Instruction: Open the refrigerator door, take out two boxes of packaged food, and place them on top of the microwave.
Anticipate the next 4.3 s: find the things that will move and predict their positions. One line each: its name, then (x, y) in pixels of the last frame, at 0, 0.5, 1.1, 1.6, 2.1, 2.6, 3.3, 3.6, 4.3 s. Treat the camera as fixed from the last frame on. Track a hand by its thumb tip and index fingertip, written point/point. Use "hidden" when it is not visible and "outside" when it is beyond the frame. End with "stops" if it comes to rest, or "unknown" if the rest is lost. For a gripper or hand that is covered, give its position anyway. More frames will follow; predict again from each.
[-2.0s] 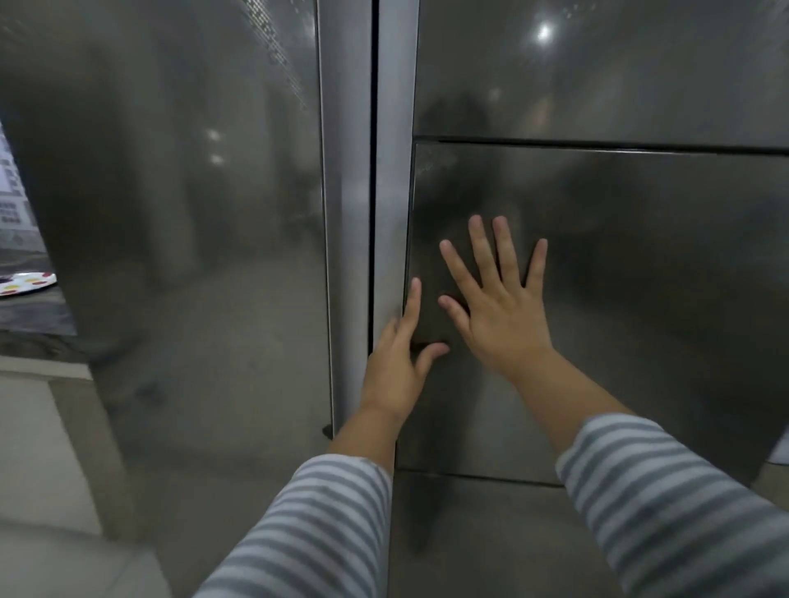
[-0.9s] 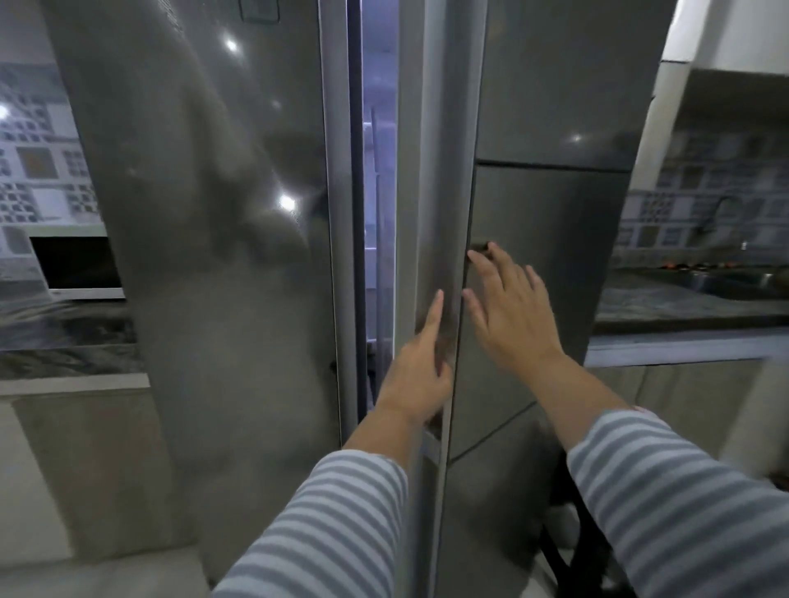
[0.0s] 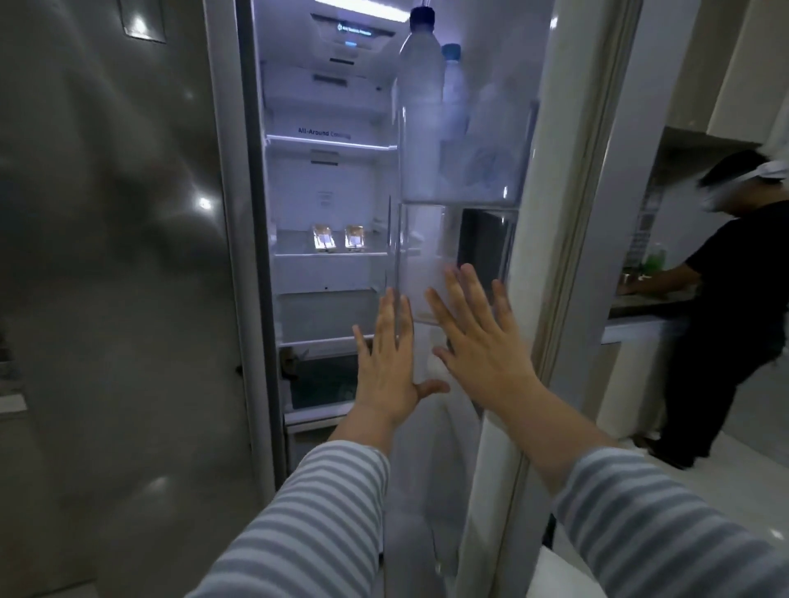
steel refrigerator door with clear bins: (505, 284) (545, 308) (543, 324) (504, 318) stops
sandwich in clear plastic box: (323, 237) (323, 237) (323, 237) (323, 237) (323, 237) (327, 233) (319, 234) (318, 231) (309, 345)
sandwich in clear plastic box: (355, 237) (355, 237) (355, 237) (355, 237) (355, 237) (351, 233) (348, 235) (351, 234) (355, 340)
left hand: (453, 380)/(395, 296) (564, 399)/(516, 311) (429, 388)/(426, 356) (335, 377)/(336, 369) (336, 296)/(337, 289) (328, 232)/(327, 223) (328, 240)/(312, 218) (328, 236)/(312, 212) (325, 353)/(302, 320)
right hand: (438, 343)/(436, 283) (550, 361)/(558, 297) (480, 384)/(458, 350) (377, 376)/(370, 364) (365, 303)/(362, 294) (352, 229)/(354, 221) (344, 236)/(353, 220) (346, 235)/(356, 218) (345, 340)/(361, 317)

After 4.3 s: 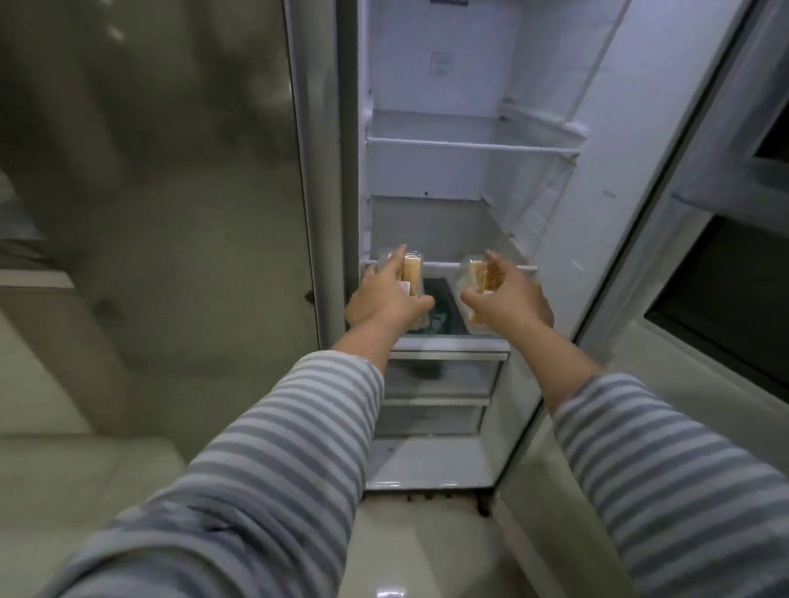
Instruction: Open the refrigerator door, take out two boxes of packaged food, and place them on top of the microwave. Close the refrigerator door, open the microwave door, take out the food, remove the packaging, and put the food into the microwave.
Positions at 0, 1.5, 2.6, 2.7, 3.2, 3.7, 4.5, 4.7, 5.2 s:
sandwich in clear plastic box: (407, 284) outside outside outside outside (32, 54) outside stops
sandwich in clear plastic box: (480, 287) outside outside outside (19, 38) (69, 57) (7, 55) stops
left hand: (428, 298)/(400, 242) outside outside outside (9, 48)/outside (56, 65)/(39, 37) outside outside outside/(16, 317)
right hand: (462, 283)/(490, 248) outside outside outside (21, 41)/(39, 17) (72, 59)/(89, 42) (22, 120)/(49, 115) (13, 187)/(40, 185) outside/(28, 331)

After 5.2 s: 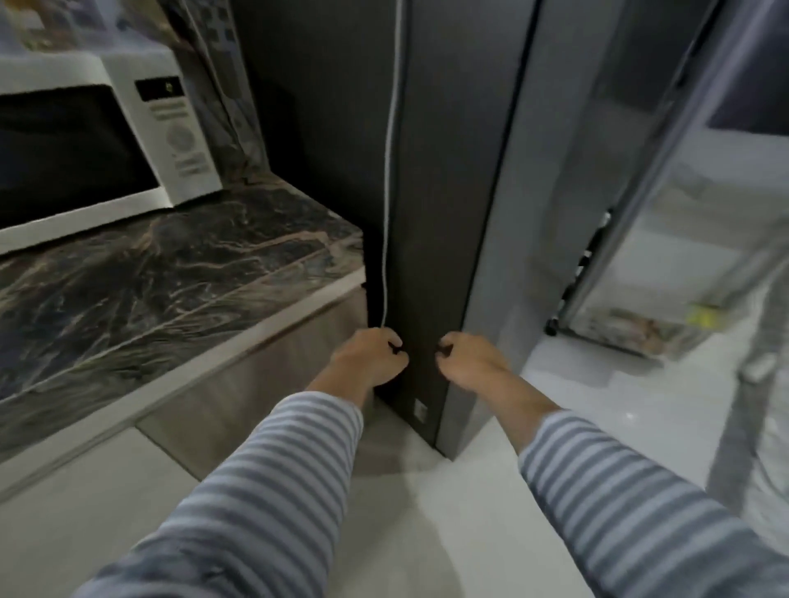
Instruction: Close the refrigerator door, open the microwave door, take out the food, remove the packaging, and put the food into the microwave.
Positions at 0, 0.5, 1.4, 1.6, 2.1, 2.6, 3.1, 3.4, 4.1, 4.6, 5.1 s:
steel refrigerator door with clear bins: (703, 185) (703, 185) (703, 185) (703, 185) (732, 83) (737, 65) (755, 42) (771, 34) outside outside (786, 30)
left hand: (405, 350)/(402, 345) (716, 367)/(706, 362) outside outside outside outside outside outside outside outside outside
right hand: (435, 349)/(436, 343) (764, 401)/(755, 392) outside outside outside outside outside outside outside outside outside

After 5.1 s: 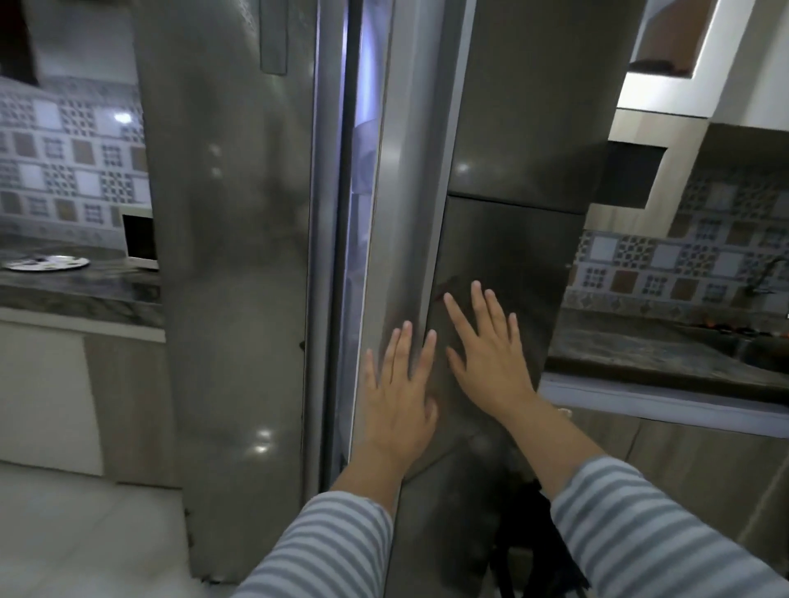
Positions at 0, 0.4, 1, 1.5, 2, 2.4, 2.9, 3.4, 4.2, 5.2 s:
steel refrigerator door with clear bins: (493, 290) (471, 288) (458, 282) (448, 287) (387, 347) (387, 347) hidden hidden hidden hidden
left hand: (430, 398)/(427, 330) (390, 360)/(377, 309) (377, 322)/(361, 281) (370, 316)/(361, 277) (263, 421)/(266, 409) (118, 477)/(119, 469) outside outside (103, 260)/(114, 257) (198, 242)/(200, 227)
right hand: (449, 344)/(452, 290) (406, 327)/(405, 282) (383, 307)/(378, 269) (379, 306)/(376, 269) (296, 424)/(296, 425) (166, 476)/(163, 472) (34, 434)/(36, 429) (18, 350)/(21, 348) (122, 261)/(131, 260) (201, 219)/(206, 213)

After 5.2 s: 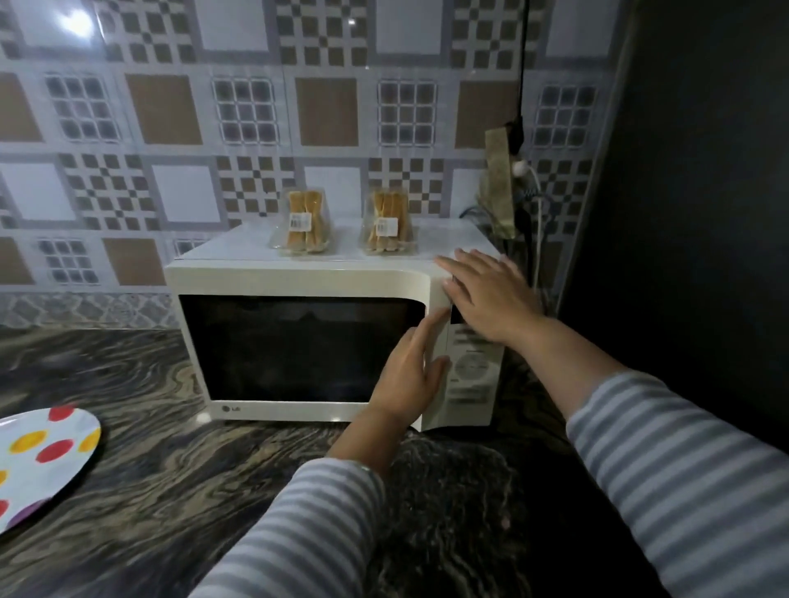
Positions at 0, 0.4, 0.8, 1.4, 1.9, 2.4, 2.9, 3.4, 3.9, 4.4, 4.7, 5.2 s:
white microwave door with dark window: (308, 345) (308, 345) (301, 345) (306, 357) (313, 360) (268, 411) (125, 490) (67, 493) (23, 476) stops
left hand: (447, 355)/(446, 306) (433, 355)/(441, 299) (430, 355)/(441, 296) (433, 367)/(434, 312) (346, 287)/(337, 261) (283, 328)/(292, 290) (35, 381)/(115, 334) outside/(30, 348) (227, 293)/(249, 267) (321, 213)/(311, 178) (331, 219)/(311, 181) (324, 238)/(305, 185)
right hand: (446, 277)/(437, 251) (457, 277)/(463, 233) (458, 279)/(466, 233) (457, 271)/(462, 231) (394, 295)/(404, 256) (330, 356)/(354, 303) outside/(90, 374) outside/(19, 364) (259, 312)/(309, 289) (364, 208)/(380, 177) (358, 210)/(377, 180) (361, 224)/(383, 185)

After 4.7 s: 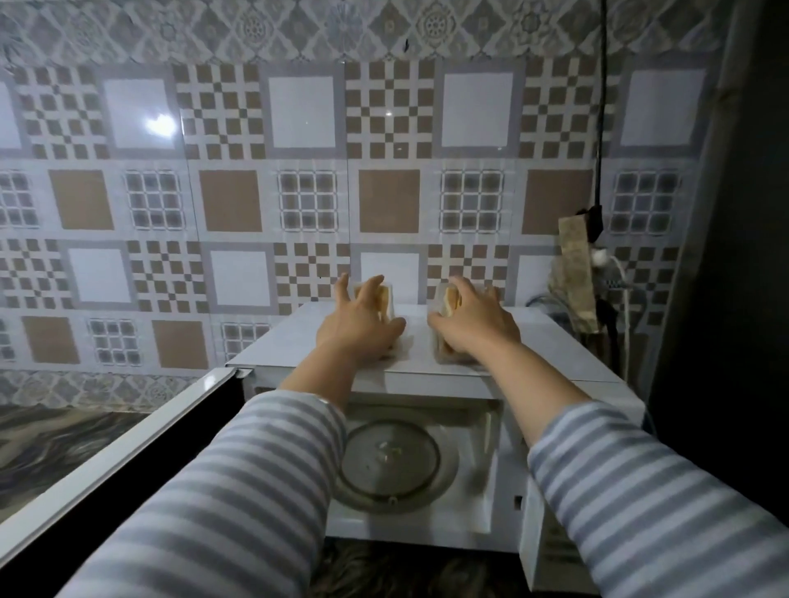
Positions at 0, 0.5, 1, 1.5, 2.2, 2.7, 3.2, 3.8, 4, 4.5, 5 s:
sandwich in clear plastic box: (380, 314) (379, 329) (377, 513) outside outside outside outside outside outside outside outside
sandwich in clear plastic box: (451, 318) (464, 331) (501, 558) outside outside stops
left hand: (400, 317)/(378, 275) (398, 346)/(378, 284) (421, 573)/(381, 455) outside outside outside outside outside outside outside outside
right hand: (430, 308)/(450, 274) (443, 332)/(465, 286) (470, 556)/(503, 465) outside outside outside outside outside outside outside outside

